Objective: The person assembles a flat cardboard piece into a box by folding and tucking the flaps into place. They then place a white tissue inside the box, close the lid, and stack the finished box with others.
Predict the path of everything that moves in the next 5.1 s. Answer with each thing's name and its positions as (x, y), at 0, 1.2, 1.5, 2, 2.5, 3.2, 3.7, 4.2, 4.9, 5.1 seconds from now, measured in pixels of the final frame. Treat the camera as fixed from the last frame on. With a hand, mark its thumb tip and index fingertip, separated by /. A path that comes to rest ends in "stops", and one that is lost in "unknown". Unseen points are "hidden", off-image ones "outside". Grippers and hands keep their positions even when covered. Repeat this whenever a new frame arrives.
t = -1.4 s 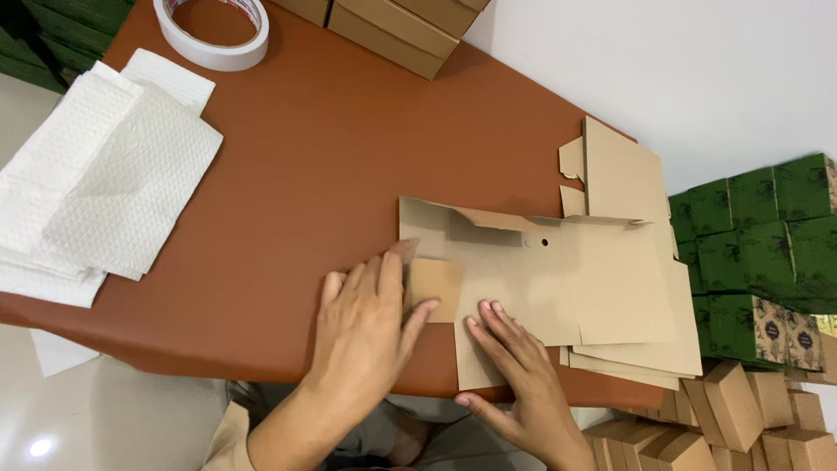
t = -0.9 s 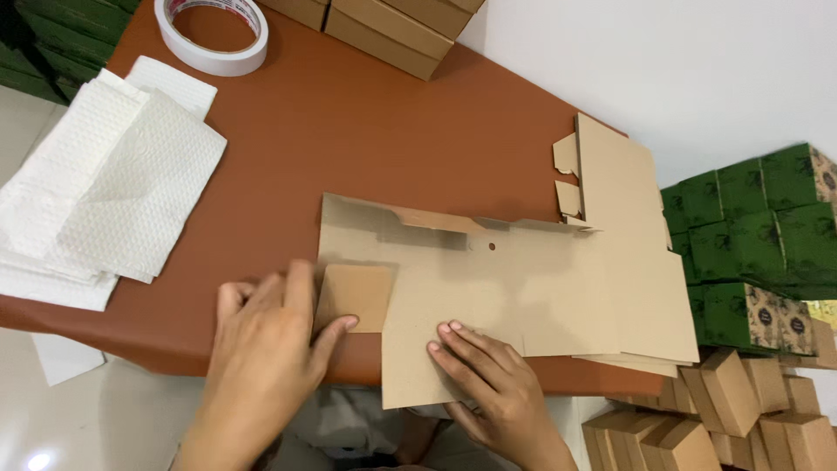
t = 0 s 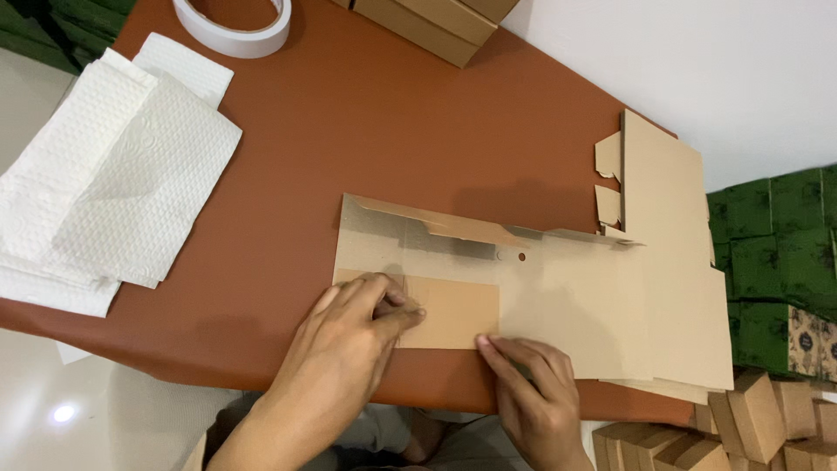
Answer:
brown cardboard box blank with round hole: (504, 298) (510, 306) (463, 309) (451, 310) (434, 297) (427, 294) (436, 293) (445, 295) (438, 291) (427, 287)
left hand: (408, 326)/(423, 319) (458, 320)/(447, 295) (386, 315)/(371, 316) (412, 359)/(439, 345) (449, 348)/(448, 348) (439, 344)/(443, 342) (485, 390)/(479, 357) (529, 387)/(501, 389) (506, 351)/(515, 356) (501, 349)/(512, 353)
right hand: (501, 363)/(482, 341) (531, 408)/(551, 349) (472, 414)/(493, 366) (496, 383)/(495, 384) (482, 368)/(482, 357) (443, 394)/(435, 363) (530, 419)/(544, 363) (572, 396)/(569, 377) (576, 389)/(564, 369) (568, 398)/(546, 375)

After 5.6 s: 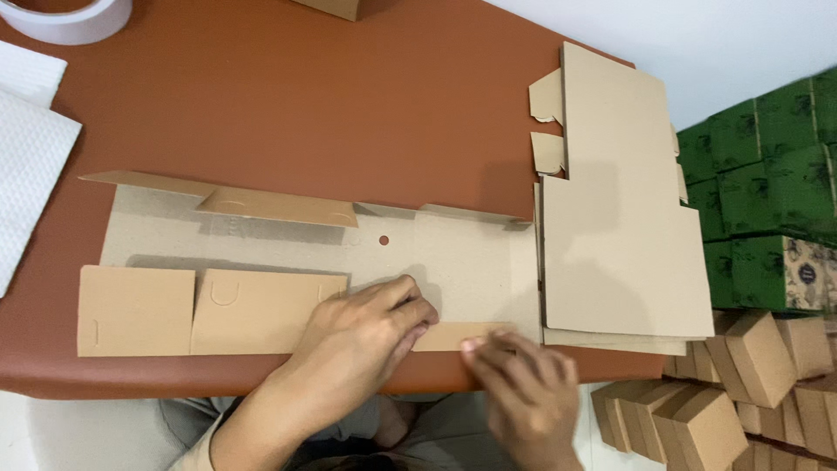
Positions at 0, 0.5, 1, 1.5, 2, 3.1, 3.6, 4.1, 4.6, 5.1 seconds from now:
brown cardboard box blank with round hole: (330, 272) (323, 273) (278, 270) (262, 269) (263, 269) (303, 272) (361, 282) (350, 305) (423, 272) (436, 294)
left hand: (422, 328)/(424, 326) (442, 350)/(419, 341) (431, 346)/(408, 352) (428, 348)/(410, 336) (421, 351)/(450, 322) (441, 411)/(502, 424) (181, 432)/(229, 398) (203, 405)/(213, 376) outside/(399, 466) (364, 357)/(383, 350)
right hand: (489, 366)/(463, 347) (530, 386)/(526, 366) (483, 385)/(493, 358) (489, 337)/(489, 336) (469, 384)/(476, 339) (538, 282)/(540, 274) (429, 379)/(403, 335) (391, 418)/(368, 429) (561, 393)/(559, 346) (528, 420)/(538, 380)

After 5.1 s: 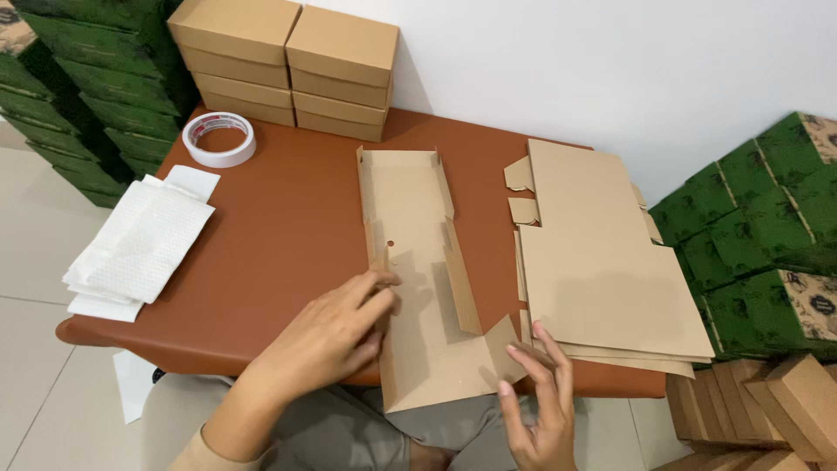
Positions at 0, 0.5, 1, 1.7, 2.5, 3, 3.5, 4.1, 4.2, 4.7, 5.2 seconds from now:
brown cardboard box blank with round hole: (421, 277) (418, 275) (412, 272) (402, 268) (404, 263) (418, 269) (419, 255) (419, 236) (416, 238) (394, 237) (386, 242)
left hand: (375, 323)/(387, 314) (379, 371)/(365, 323) (381, 349)/(384, 336) (376, 347)/(360, 339) (379, 348)/(356, 351) (389, 344)/(367, 342) (383, 352)/(371, 342) (426, 343)/(422, 316) (401, 313)/(405, 318) (408, 312)/(418, 320) (409, 336)/(408, 343)
right hand: (505, 385)/(508, 350) (471, 386)/(460, 369) (516, 348)/(523, 318) (479, 351)/(477, 303) (506, 324)/(507, 335) (498, 327)/(512, 339) (479, 280)/(497, 283) (417, 361)/(447, 322) (426, 336)/(455, 319) (442, 318)/(433, 315) (442, 322)/(425, 320)

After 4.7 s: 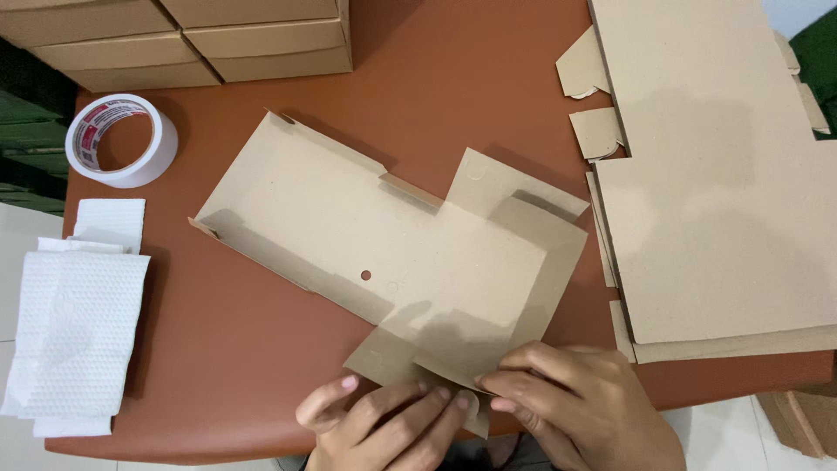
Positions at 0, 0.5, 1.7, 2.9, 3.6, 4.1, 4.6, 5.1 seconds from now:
brown cardboard box blank with round hole: (403, 262) (392, 271) (381, 277) (370, 279) (437, 311) (430, 295) (380, 292) (366, 304)
left hand: (447, 397)/(465, 401) (456, 422)/(457, 429) (456, 423)/(454, 431) (460, 437)/(454, 418) (420, 459)/(440, 470) outside/(415, 414) (355, 404)/(348, 394) (296, 436)/(310, 427)
right hand: (501, 390)/(486, 381) (503, 399)/(475, 388) (499, 403)/(456, 389) (471, 387)/(481, 396) (605, 284)/(548, 269) (514, 384)/(509, 383) (379, 444)/(373, 439) (340, 458)/(337, 457)

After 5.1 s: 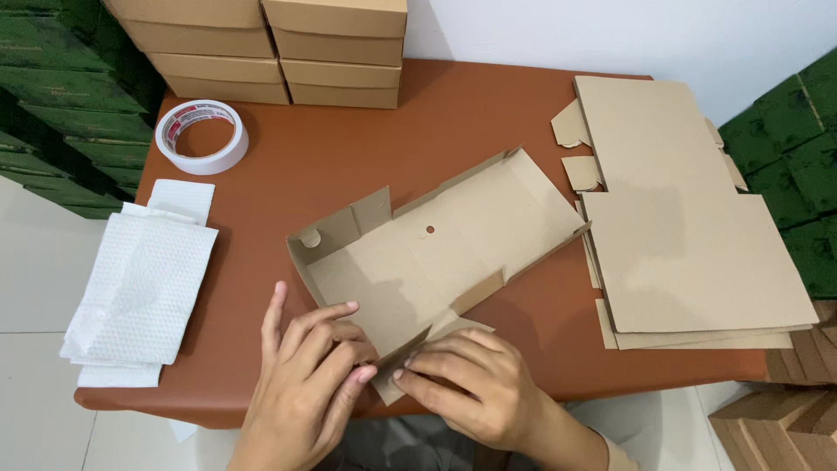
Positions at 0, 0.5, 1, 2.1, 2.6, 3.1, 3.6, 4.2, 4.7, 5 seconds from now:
brown cardboard box blank with round hole: (429, 262) (427, 255) (424, 255) (412, 252) (436, 256) (428, 261) (448, 249) (425, 245) (406, 246) (387, 254)
left hand: (367, 363)/(370, 366) (359, 351)/(353, 367) (354, 351)/(370, 353) (365, 350)/(361, 372) (364, 361)/(354, 378) (332, 338)/(327, 341) (392, 321)/(399, 338) (384, 325)/(383, 340) (395, 333)/(392, 344) (390, 323)/(388, 337)
right hand: (406, 377)/(400, 380) (391, 366)/(396, 373) (385, 362)/(393, 372) (405, 353)/(389, 341) (380, 347)/(383, 361) (471, 321)/(462, 293) (489, 296)/(491, 301) (512, 253)/(494, 246) (466, 266)/(429, 226) (440, 289)/(424, 239)

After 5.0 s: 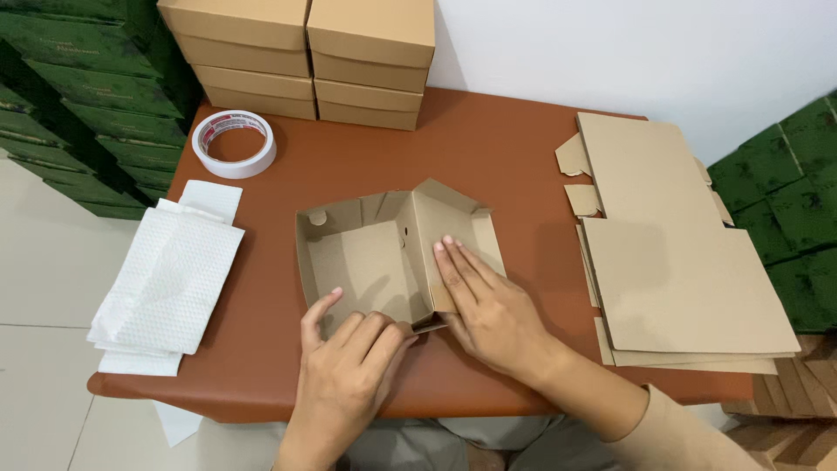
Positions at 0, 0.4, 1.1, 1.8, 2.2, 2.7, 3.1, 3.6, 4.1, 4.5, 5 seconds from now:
brown cardboard box blank with round hole: (403, 262) (412, 258) (420, 265) (425, 258) (427, 259) (426, 258) (428, 258) (415, 265) (410, 271) (411, 276) (405, 279)
left hand: (404, 326)/(401, 339) (406, 316)/(404, 331) (414, 342)/(418, 355) (413, 324)/(433, 335) (420, 323)/(432, 337) (422, 322)/(430, 334) (425, 318)/(429, 337) (429, 328)/(429, 348) (424, 342)/(427, 330) (390, 338)/(415, 333) (417, 331)/(417, 336)
right hand: (448, 299)/(437, 250) (445, 308)/(438, 302) (432, 316)/(444, 319) (429, 312)/(442, 312) (430, 312)/(443, 315) (433, 312)/(417, 312) (430, 310)/(417, 311) (433, 310)/(435, 336) (437, 324)/(436, 327) (422, 342)/(425, 336) (423, 341)/(428, 333)

